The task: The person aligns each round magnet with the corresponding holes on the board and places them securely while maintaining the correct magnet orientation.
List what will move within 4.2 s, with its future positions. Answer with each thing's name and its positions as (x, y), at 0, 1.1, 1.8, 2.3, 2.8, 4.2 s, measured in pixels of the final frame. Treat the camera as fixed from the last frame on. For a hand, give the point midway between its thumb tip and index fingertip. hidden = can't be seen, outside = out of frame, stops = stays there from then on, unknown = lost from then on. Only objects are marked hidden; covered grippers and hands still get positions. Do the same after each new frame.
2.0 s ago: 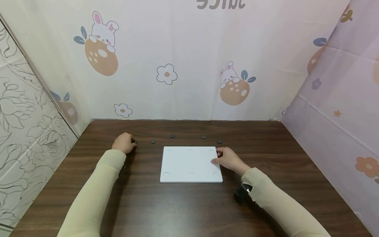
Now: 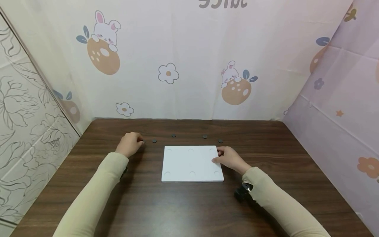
dark round magnet: (143, 140) (164, 147) (169, 147) (169, 148) stops
left hand: (148, 142) (169, 149) (173, 149) stops

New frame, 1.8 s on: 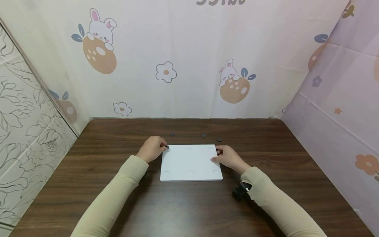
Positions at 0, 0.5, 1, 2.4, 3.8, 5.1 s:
left hand: (172, 148) (172, 149) (172, 150) (172, 151) (154, 137) (158, 140)

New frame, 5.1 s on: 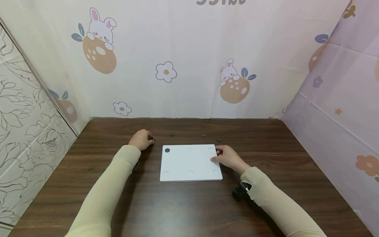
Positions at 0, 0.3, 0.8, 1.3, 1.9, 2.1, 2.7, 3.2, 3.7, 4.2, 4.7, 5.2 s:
dark round magnet: (153, 140) (154, 140) (153, 141) (152, 142) (156, 146) (158, 148) (162, 156) (166, 166) (167, 172) stops
left hand: (158, 140) (157, 140) (157, 141) (156, 142) (160, 146) (161, 149) (167, 158) (170, 168) (172, 174) stops

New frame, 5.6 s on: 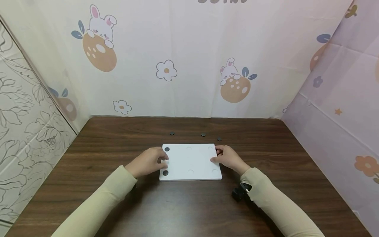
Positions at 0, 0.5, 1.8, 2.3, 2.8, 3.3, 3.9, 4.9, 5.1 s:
dark round magnet: (172, 134) (172, 134) hidden (173, 134) (172, 134) (172, 134) (175, 138) (182, 143) (184, 144)
left hand: (173, 165) (175, 147) (177, 131) (178, 134) (178, 136) (178, 136) (179, 139) (187, 144) (189, 145)

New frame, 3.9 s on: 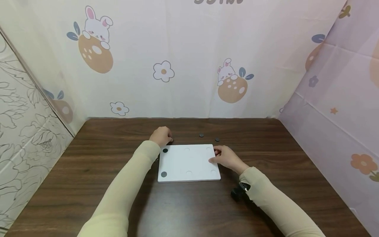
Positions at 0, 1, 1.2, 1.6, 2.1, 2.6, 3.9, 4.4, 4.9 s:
dark round magnet: (173, 139) (180, 144) (182, 145) (186, 148) stops
left hand: (177, 140) (185, 144) (187, 145) (190, 149) (193, 150) (193, 150) (188, 141) (178, 141) (168, 145)

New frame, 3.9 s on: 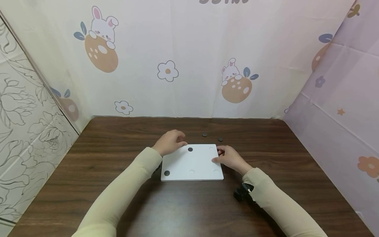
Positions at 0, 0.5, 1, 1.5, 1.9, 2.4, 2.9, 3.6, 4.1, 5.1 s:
left hand: (191, 141) (181, 140) (171, 144) (169, 154) (171, 158) stops
right hand: (220, 155) (220, 155) (220, 155) (221, 155) (221, 155) (221, 154) (231, 144) (239, 144) (239, 148) (238, 148)

